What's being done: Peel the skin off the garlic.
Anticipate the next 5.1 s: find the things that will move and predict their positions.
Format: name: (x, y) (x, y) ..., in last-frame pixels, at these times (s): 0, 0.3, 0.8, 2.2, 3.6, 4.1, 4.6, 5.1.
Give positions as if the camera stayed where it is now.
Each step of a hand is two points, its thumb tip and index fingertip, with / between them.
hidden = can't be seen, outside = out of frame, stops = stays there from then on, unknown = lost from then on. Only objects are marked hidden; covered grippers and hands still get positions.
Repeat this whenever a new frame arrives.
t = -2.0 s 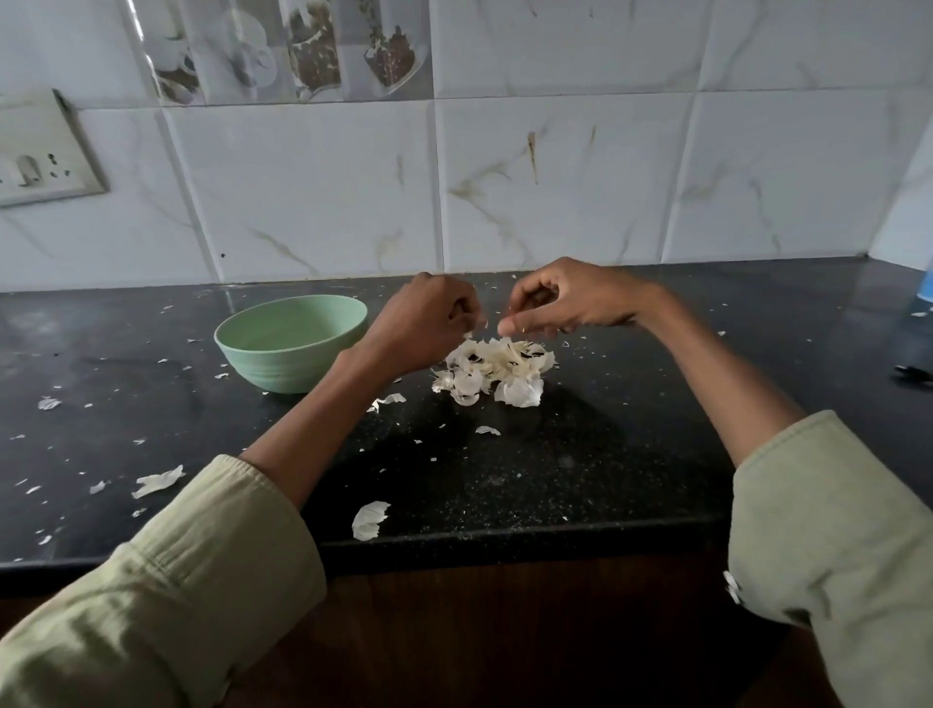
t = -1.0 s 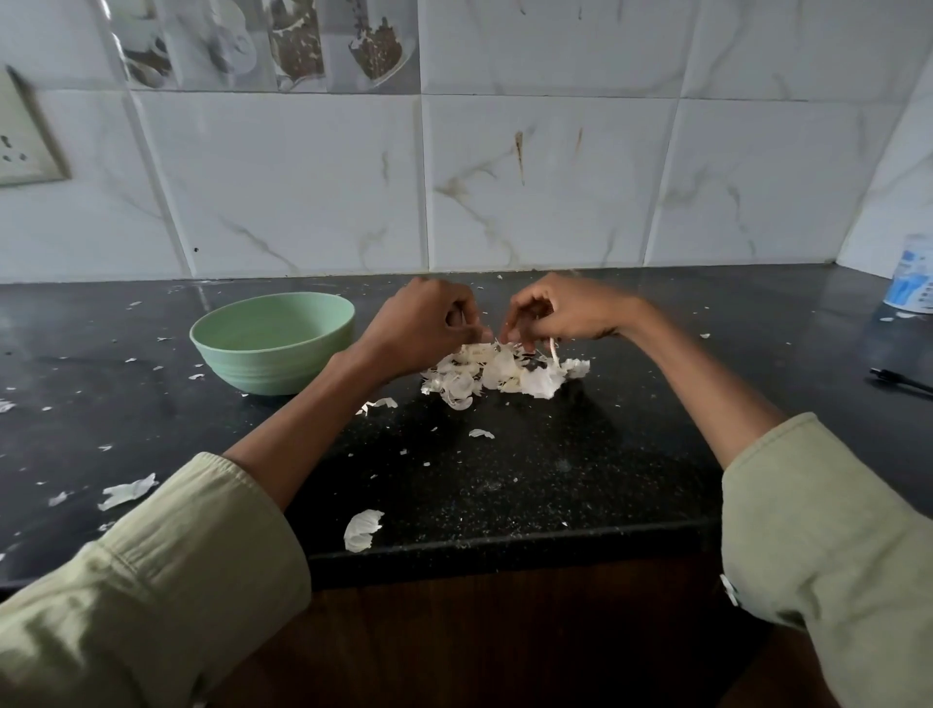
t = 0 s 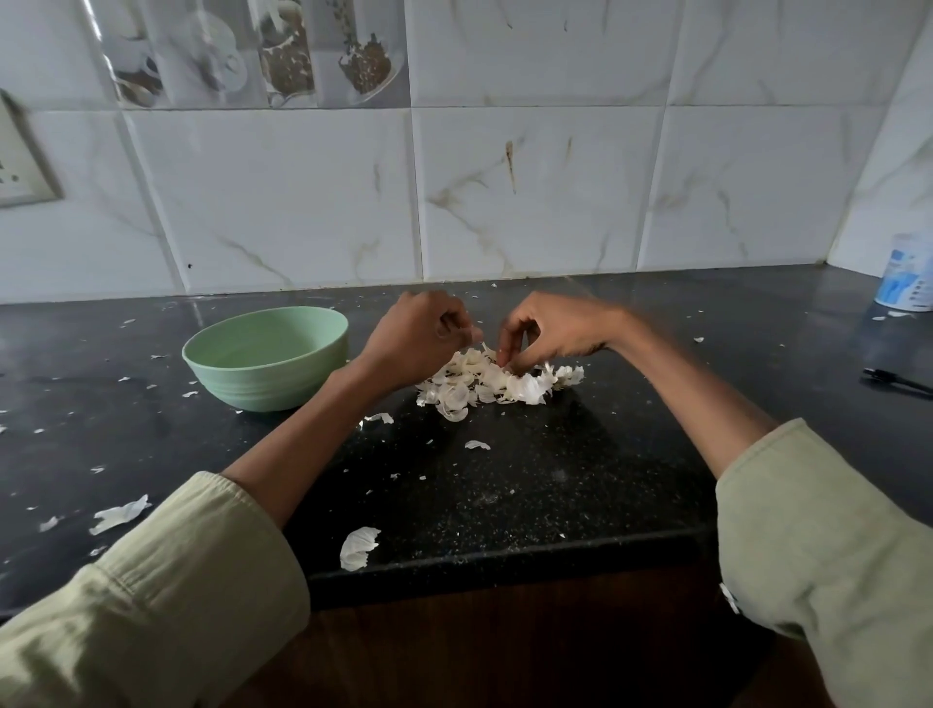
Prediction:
small garlic clove: hidden hidden hidden (514, 341) (464, 312) (462, 304) (457, 284) (449, 294)
left hand: (477, 332)/(466, 338) (475, 307)/(481, 323) (462, 300)/(473, 325) (456, 324)/(461, 333) (462, 316)/(458, 323) (449, 299)/(451, 321) (452, 282)/(452, 312) (448, 281)/(458, 316)
right hand: (509, 371)/(501, 361) (508, 320)/(508, 311) (497, 322)/(496, 313) (515, 349)/(516, 341) (476, 316)/(480, 307) (472, 319)/(475, 306) (464, 299)/(468, 299) (463, 298)/(476, 327)

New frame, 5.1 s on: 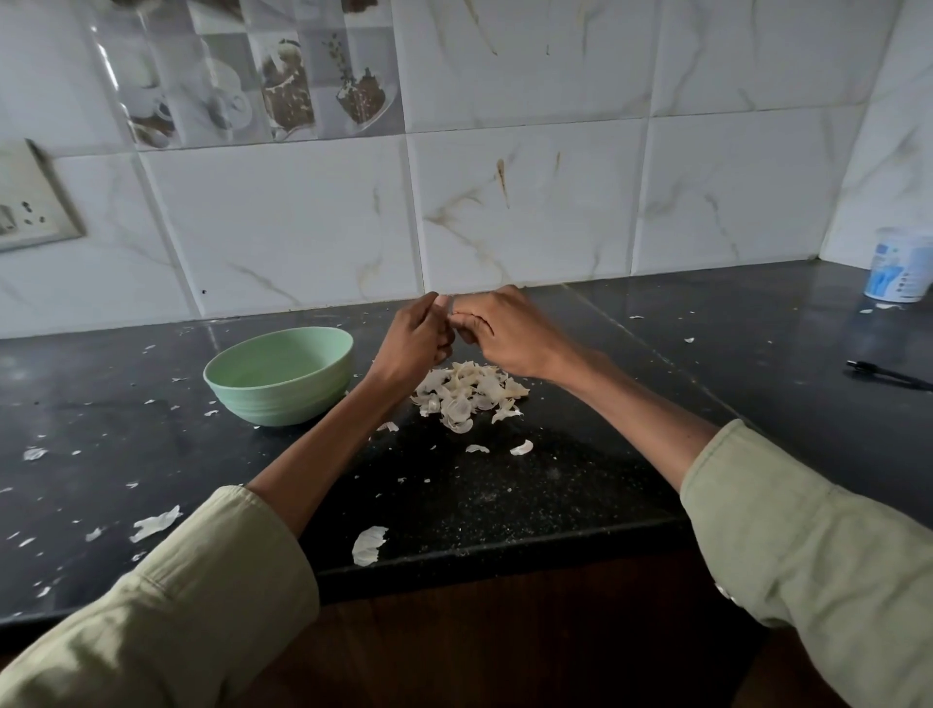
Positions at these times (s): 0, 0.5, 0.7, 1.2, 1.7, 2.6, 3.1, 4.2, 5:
small garlic clove: (446, 309) (447, 307) (451, 311) (445, 301) (442, 296) (458, 306) (459, 302) (466, 308) (468, 299)
left hand: (444, 298)/(456, 329) (444, 297)/(449, 325) (438, 300)/(441, 323) (436, 291)/(432, 317) (446, 294)/(444, 323) (463, 302)/(452, 309) (457, 301)/(447, 320) (471, 311)/(456, 309) (474, 305)/(459, 301)
right hand: (459, 312)/(472, 339) (458, 312)/(474, 337) (457, 315)/(463, 341) (451, 314)/(469, 337) (447, 300)/(465, 316) (468, 280)/(482, 320) (461, 291)/(472, 329) (466, 295)/(481, 322) (476, 285)/(495, 306)

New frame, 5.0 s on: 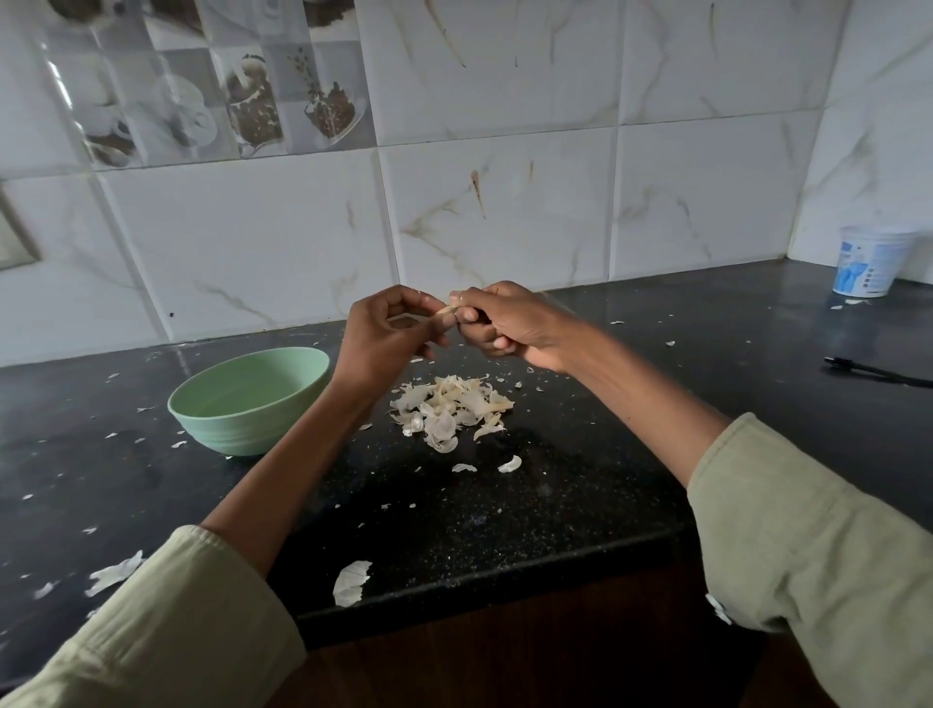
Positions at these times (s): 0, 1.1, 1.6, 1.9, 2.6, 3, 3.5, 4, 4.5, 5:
small garlic clove: (448, 312) (446, 334) (448, 328) (450, 327) (446, 313) (444, 304) (450, 308) (447, 326) (439, 323) (454, 317)
left hand: (454, 318)/(438, 315) (444, 338)/(451, 316) (445, 328)/(436, 326) (447, 329)/(439, 326) (439, 307)/(435, 308) (432, 306)/(434, 310) (453, 358)/(453, 353) (442, 324)/(432, 330) (426, 326)/(426, 336) (437, 348)/(448, 350)
right hand: (455, 298)/(475, 319) (466, 287)/(477, 329) (476, 345)/(466, 342) (453, 331)/(460, 327) (451, 301)/(452, 332) (451, 306)/(444, 320) (456, 312)/(460, 317) (452, 327)/(458, 334) (447, 325)/(453, 332) (467, 312)/(467, 333)

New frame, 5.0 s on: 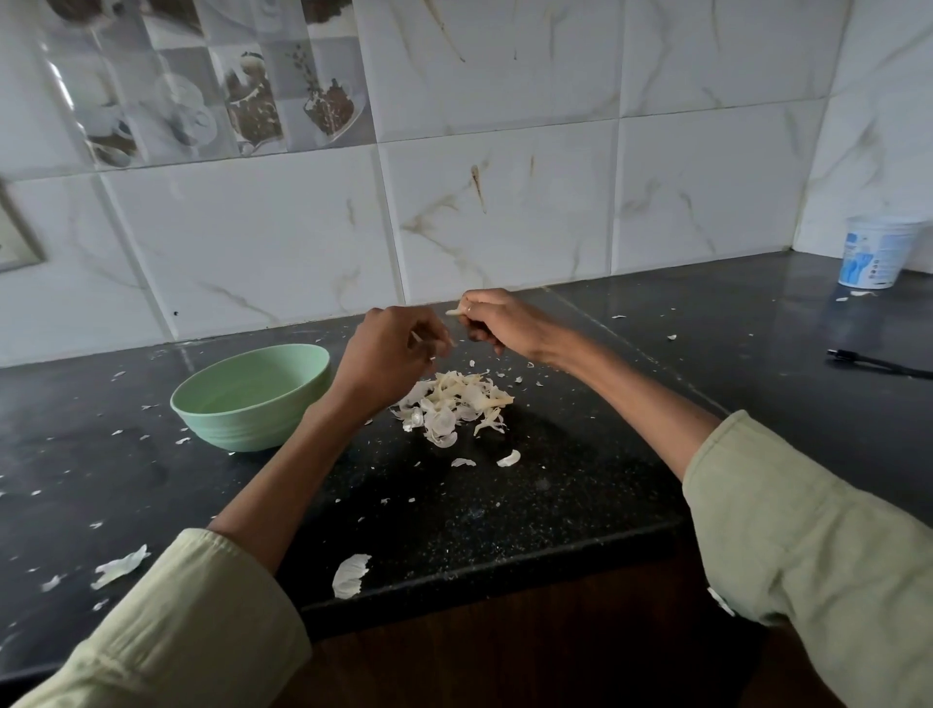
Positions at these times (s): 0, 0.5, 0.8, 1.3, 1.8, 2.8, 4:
small garlic clove: (453, 312) (451, 331) (442, 342) (399, 379) (353, 417) (353, 417) hidden
left hand: (437, 344)/(448, 346) (464, 356)/(444, 335) (447, 351)/(446, 356) (350, 289)/(360, 307) (310, 310)/(334, 300) (400, 502)/(272, 453) (406, 332)/(435, 351)
right hand: (466, 308)/(466, 329) (449, 318)/(461, 346) (451, 332)/(455, 353) (445, 324)/(460, 357) (444, 338)/(463, 368) (370, 424)/(356, 405) (451, 361)/(446, 363)

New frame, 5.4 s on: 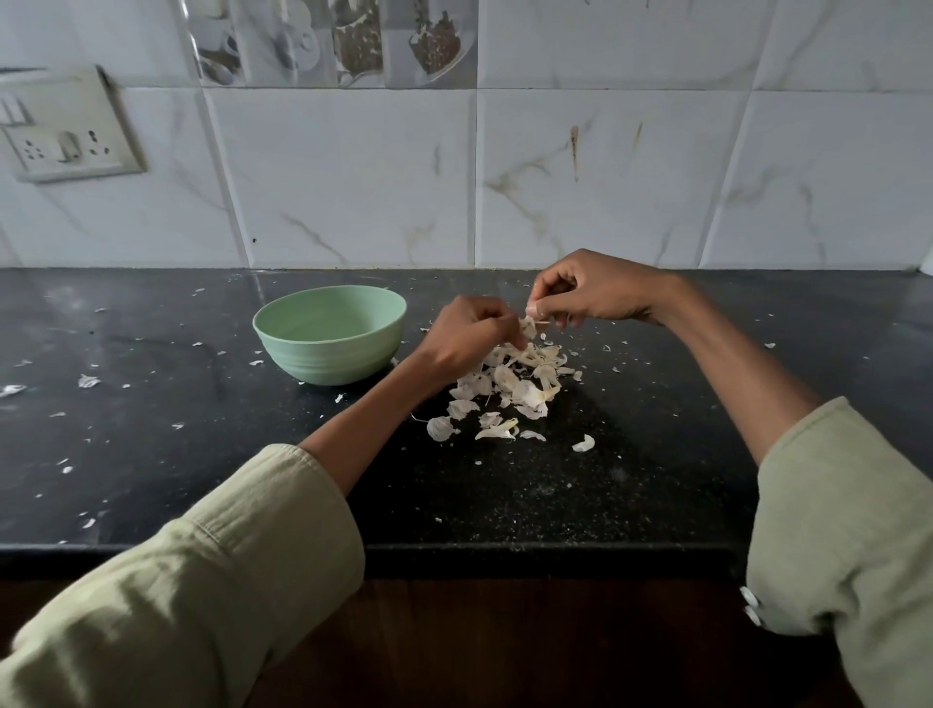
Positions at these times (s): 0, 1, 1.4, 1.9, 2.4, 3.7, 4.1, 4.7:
small garlic clove: hidden hidden hidden (543, 364) (523, 319) (545, 260) (534, 317) (506, 294)
left hand: (517, 322)/(523, 336) (499, 304)/(508, 330) (507, 309)/(513, 330) (511, 320)/(510, 337) (527, 323)/(520, 331) (501, 317)/(500, 329) (503, 316)/(499, 320) (499, 299)/(502, 318)
right hand: (531, 311)/(531, 315) (547, 353)/(543, 341) (547, 370)/(538, 365) (548, 370)/(543, 362) (538, 323)/(529, 310) (546, 257)/(549, 259) (535, 318)/(536, 312) (515, 302)/(517, 295)

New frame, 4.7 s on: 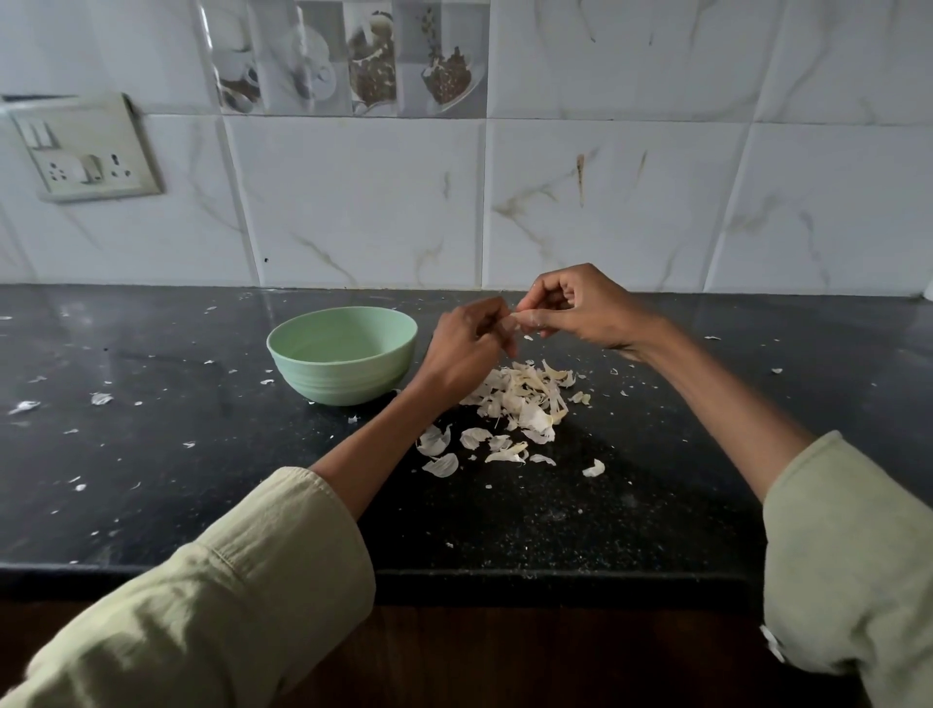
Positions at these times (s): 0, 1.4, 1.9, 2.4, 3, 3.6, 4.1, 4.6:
small garlic clove: (515, 317) (502, 304) (511, 300) (523, 300) (529, 298) (536, 292) (518, 289) (522, 297)
left hand: (508, 322)/(511, 341) (497, 300)/(511, 329) (501, 293)/(505, 327) (521, 323)/(517, 325) (522, 301)/(513, 314) (528, 298)/(524, 306) (515, 296)/(511, 311) (516, 302)/(515, 310)
right hand: (524, 325)/(525, 318) (505, 306)/(529, 333) (516, 294)/(524, 319) (535, 299)/(538, 321) (535, 298)/(548, 317) (540, 292)/(556, 314) (522, 286)/(518, 312) (527, 294)/(537, 310)

